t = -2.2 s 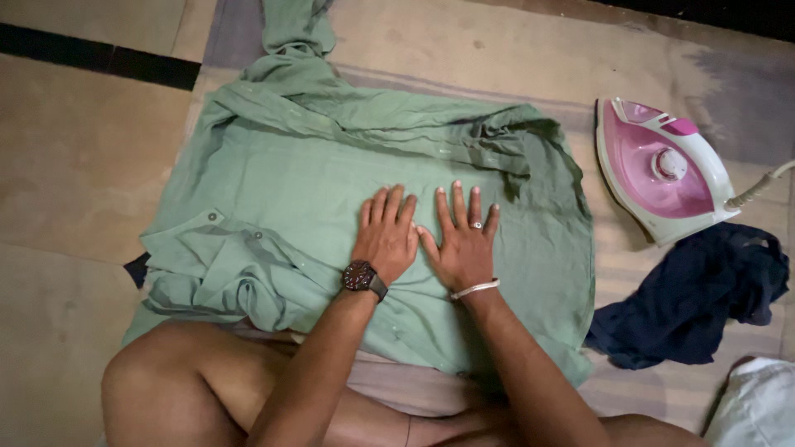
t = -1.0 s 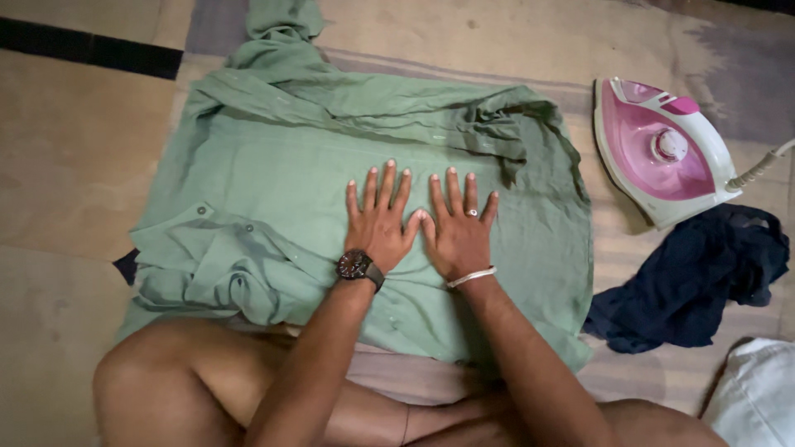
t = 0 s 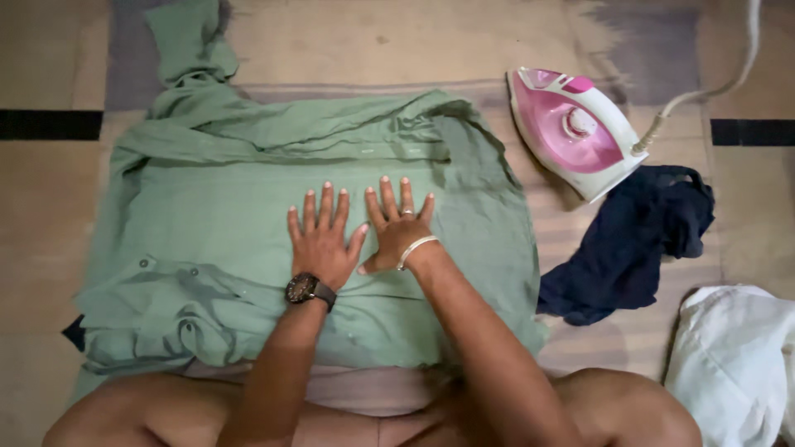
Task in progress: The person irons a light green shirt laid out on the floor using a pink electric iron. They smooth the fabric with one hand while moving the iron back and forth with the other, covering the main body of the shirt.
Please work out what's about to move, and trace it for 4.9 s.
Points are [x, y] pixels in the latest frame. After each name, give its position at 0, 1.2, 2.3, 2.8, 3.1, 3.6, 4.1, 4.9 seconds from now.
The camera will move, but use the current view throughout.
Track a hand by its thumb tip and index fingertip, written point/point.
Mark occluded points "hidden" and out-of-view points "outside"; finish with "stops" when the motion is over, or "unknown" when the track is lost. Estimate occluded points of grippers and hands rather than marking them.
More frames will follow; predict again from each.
pink and white electric iron: [574, 133] [567, 133] [446, 248] [333, 280] [346, 276] [517, 291] [509, 286] [490, 274]
left hand: [365, 228]/[343, 190] [370, 281]/[348, 185] [331, 301]/[312, 256] [320, 338]/[280, 279] [326, 335]/[283, 280] [380, 357]/[375, 302] [407, 361]/[391, 300] [445, 267]/[446, 234]
right hand: [363, 275]/[371, 191] [562, 104]/[598, 93] [439, 255]/[435, 215] [314, 283]/[290, 248] [333, 293]/[312, 242] [488, 266]/[520, 235] [460, 282]/[487, 238] [494, 327]/[506, 282]

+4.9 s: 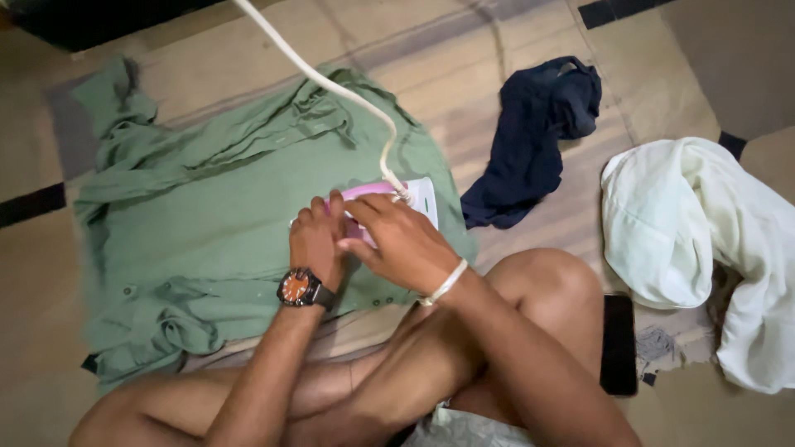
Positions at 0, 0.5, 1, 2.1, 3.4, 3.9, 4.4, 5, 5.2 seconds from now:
pink and white electric iron: [369, 214] [417, 133] [369, 214] [344, 191] [415, 189] [244, 243] [159, 234] [366, 188] [333, 196]
left hand: [342, 224]/[334, 194] [378, 151]/[377, 138] [313, 241]/[313, 231] [266, 301]/[244, 263] [308, 302]/[282, 259] [223, 282]/[172, 246] [181, 273]/[99, 251] [263, 276]/[226, 245] [272, 281]/[237, 253]
right hand: [346, 247]/[346, 206] [392, 142]/[390, 108] [325, 240]/[303, 209] [324, 197]/[326, 172] [383, 182]/[406, 165] [201, 251]/[222, 226] [104, 246]/[110, 221] [344, 183]/[358, 157] [311, 196]/[324, 170]

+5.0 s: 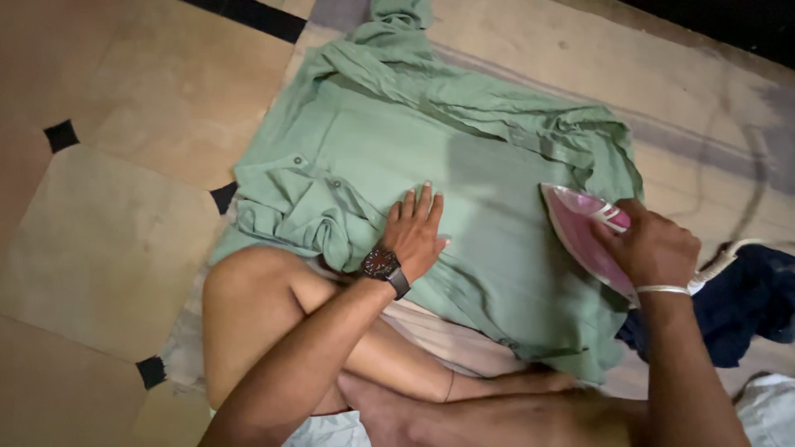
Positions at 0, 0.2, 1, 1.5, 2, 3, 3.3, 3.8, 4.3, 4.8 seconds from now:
pink and white electric iron: [606, 243] [578, 231] [400, 141] [551, 241] [612, 302] [563, 273] [572, 266] [610, 261] [615, 255] [558, 257]
left hand: [445, 242]/[438, 195] [444, 250]/[433, 205] [448, 254]/[427, 234] [451, 273]/[432, 260] [462, 306]/[450, 284] [481, 298]/[472, 277] [496, 292]/[499, 265] [488, 302]/[477, 289] [504, 305]/[513, 267] [492, 271]/[513, 238]
right hand: [591, 226]/[619, 213] [558, 216]/[585, 203] [372, 133]/[369, 106] [525, 219]/[549, 205] [615, 293]/[609, 266] [557, 277]/[566, 239] [547, 266]/[564, 225] [590, 240]/[600, 218] [573, 250]/[603, 216] [525, 271]/[526, 238]

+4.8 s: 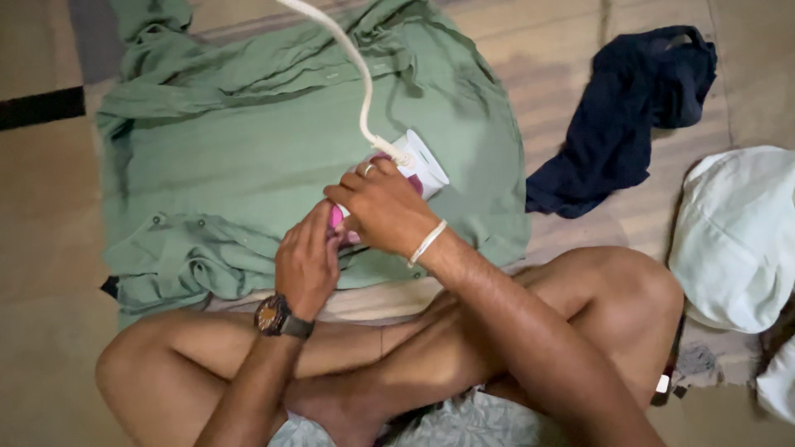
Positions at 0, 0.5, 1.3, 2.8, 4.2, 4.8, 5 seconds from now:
pink and white electric iron: [380, 194] [448, 131] [346, 230] [202, 179] [142, 194] [219, 230] [190, 225]
left hand: [333, 238]/[324, 201] [418, 126]/[427, 89] [321, 250]/[304, 227] [81, 181]/[69, 171] [112, 191]/[108, 186] [136, 244]/[152, 240] [123, 223]/[130, 215]
right hand: [350, 225]/[331, 195] [424, 124]/[433, 87] [327, 249]/[306, 219] [179, 171]/[183, 149] [111, 193]/[106, 173] [201, 227]/[197, 203] [166, 221]/[169, 200]

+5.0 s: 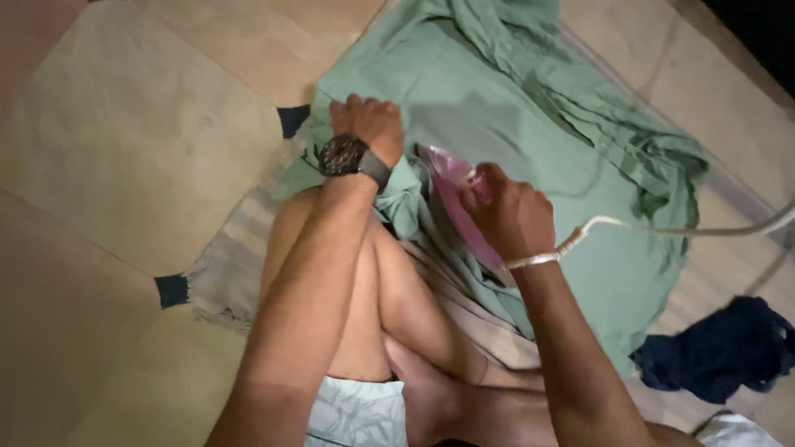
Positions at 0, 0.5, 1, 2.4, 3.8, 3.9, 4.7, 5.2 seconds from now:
pink and white electric iron: [478, 211] [435, 123] [487, 215] [473, 183] [436, 138] [420, 142] [610, 275] [571, 220]
left hand: [387, 123]/[389, 117] [368, 108]/[368, 95] [354, 89]/[349, 82] [400, 126]/[405, 80] [439, 79]/[440, 42] [449, 77]/[446, 49] [463, 221]/[488, 200] [474, 227]/[491, 202]
right hand: [465, 189]/[480, 173] [419, 87]/[439, 85] [473, 204]/[481, 180] [436, 169]/[452, 152] [431, 96]/[441, 102] [423, 118]/[436, 107] [611, 246]/[638, 251] [560, 196]/[589, 186]

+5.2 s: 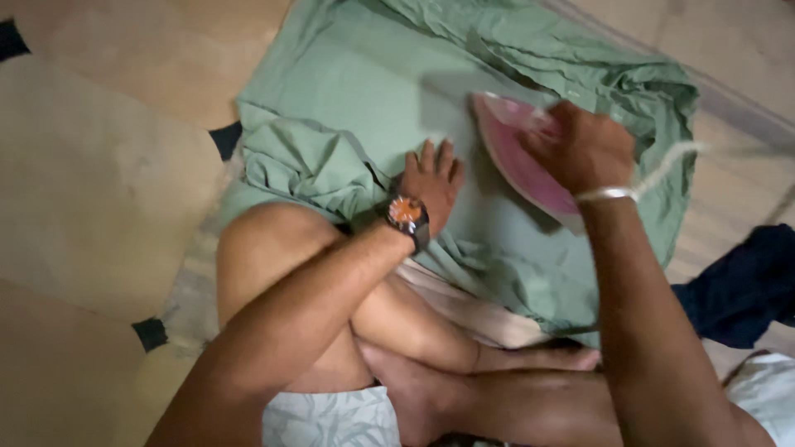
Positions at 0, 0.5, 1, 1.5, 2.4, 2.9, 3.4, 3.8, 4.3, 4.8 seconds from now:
pink and white electric iron: [540, 159] [417, 73] [453, 166] [639, 294] [534, 224] [408, 139] [403, 102] [460, 129] [490, 208] [483, 228]
left hand: [448, 189]/[459, 160] [480, 226]/[478, 217] [467, 247]/[467, 238] [495, 288]/[485, 283] [431, 246]/[427, 246] [455, 247]/[451, 249] [464, 218]/[462, 222] [446, 226]/[443, 228] [431, 201]/[426, 202] [348, 165]/[351, 161]
right hand: [522, 136]/[552, 118] [364, 68]/[388, 37] [397, 168]/[419, 145] [611, 287]/[623, 264] [507, 221]/[520, 189] [372, 138]/[387, 108] [377, 68]/[398, 56] [438, 94]/[458, 78] [473, 188]/[489, 162] [462, 220]/[476, 188]

